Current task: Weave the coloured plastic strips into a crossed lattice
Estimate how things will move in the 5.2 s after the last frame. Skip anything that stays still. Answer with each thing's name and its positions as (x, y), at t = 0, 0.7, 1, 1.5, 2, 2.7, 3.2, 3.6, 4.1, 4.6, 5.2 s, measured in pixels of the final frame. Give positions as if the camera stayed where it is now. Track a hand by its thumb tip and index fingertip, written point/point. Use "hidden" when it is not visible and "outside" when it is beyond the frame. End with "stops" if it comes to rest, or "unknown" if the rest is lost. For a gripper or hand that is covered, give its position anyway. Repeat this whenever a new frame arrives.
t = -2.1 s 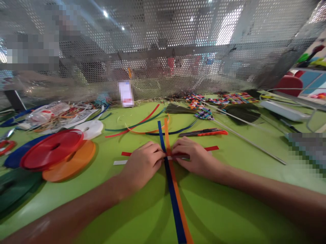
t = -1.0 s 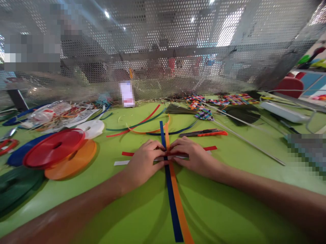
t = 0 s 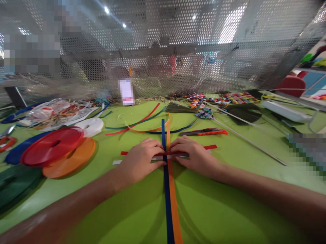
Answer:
white plastic strip: (162, 158) (162, 158) (162, 158) (169, 157) (168, 157) (168, 158) (168, 158) (163, 157) (163, 157) (163, 157) (168, 158)
left hand: (163, 162)/(166, 155) (165, 162)/(166, 153) (165, 162)/(165, 154) (163, 159)/(166, 158) (163, 157)/(166, 156) (161, 159)/(162, 160) (161, 158)/(162, 160) (162, 160)/(165, 157) (162, 159)/(163, 157) (162, 159)/(163, 158) (160, 159)/(166, 159)

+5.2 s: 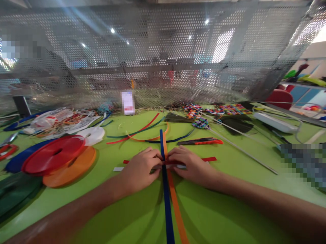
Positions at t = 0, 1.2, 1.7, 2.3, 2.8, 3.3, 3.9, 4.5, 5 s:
blue plastic strip: (165, 179) (165, 180) (166, 179) (165, 178) (165, 178) (158, 166) (152, 181) (154, 176) (154, 183)
left hand: (160, 168)/(165, 168) (159, 167)/(162, 166) (158, 168)/(162, 165) (157, 168)/(164, 163) (157, 164)/(160, 159) (161, 163)/(162, 165) (164, 170)/(163, 166) (166, 164)/(165, 166) (167, 169)/(165, 163)
right hand: (172, 166)/(166, 165) (176, 168)/(171, 165) (177, 167)/(171, 165) (177, 166)/(169, 161) (177, 165)/(170, 157) (175, 162)/(171, 162) (176, 169)/(168, 164) (173, 165)/(175, 167) (180, 166)/(171, 163)

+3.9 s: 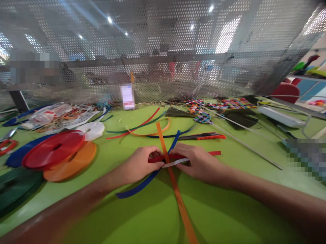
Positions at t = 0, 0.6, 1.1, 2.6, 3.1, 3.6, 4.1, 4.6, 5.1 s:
blue plastic strip: (153, 176) (154, 170) (155, 177) (163, 173) (168, 174) (169, 176) (167, 175) (166, 175) (167, 178)
left hand: (165, 165)/(163, 161) (167, 159)/(166, 160) (168, 164)/(166, 158) (169, 160)/(161, 169) (167, 168)/(162, 171) (173, 171)/(163, 173) (169, 160)/(162, 172) (166, 165)/(161, 172) (165, 168)/(163, 173)
right hand: (177, 164)/(169, 159) (174, 160)/(176, 162) (181, 161)/(171, 158) (173, 158)/(175, 166) (173, 161)/(175, 168) (173, 161)/(176, 170) (174, 160)/(171, 167) (173, 160)/(173, 168) (173, 164)/(176, 172)

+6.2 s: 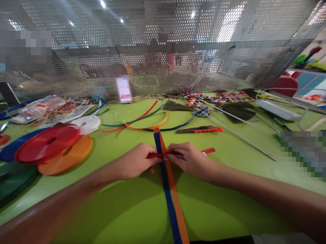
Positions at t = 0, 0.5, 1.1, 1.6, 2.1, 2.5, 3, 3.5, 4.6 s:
blue plastic strip: (164, 171) (167, 171) (167, 173) (168, 172) (165, 165) (166, 165) (169, 167) stops
orange plastic strip: (170, 171) (169, 171) (175, 174) (179, 174) (178, 170) (177, 172) (177, 174) (171, 180) (176, 174)
red plastic strip: (164, 155) (164, 154) (166, 156) (170, 153) (168, 148) (168, 153) (171, 151) stops
left hand: (164, 160)/(160, 168) (164, 159)/(161, 160) (168, 164)/(165, 166) (166, 158)/(165, 161) (161, 151)/(164, 146) (159, 152)/(159, 152) (164, 160)/(167, 156) (163, 160)/(165, 158) (162, 157)/(167, 157)
right hand: (167, 155)/(165, 160) (166, 157)/(168, 162) (164, 155)/(168, 159) (165, 154)/(170, 157) (171, 151)/(169, 142) (177, 150)/(176, 149) (172, 161)/(171, 152) (172, 160)/(169, 152) (174, 155)/(171, 156)

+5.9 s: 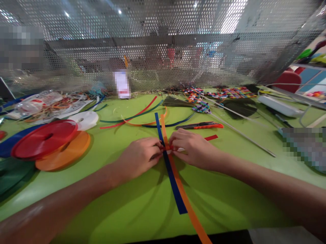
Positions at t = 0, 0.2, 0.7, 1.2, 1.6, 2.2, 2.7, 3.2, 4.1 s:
right hand: (173, 149)/(176, 155) (173, 149)/(176, 155) (171, 150)/(170, 152) (171, 150)/(167, 150) stops

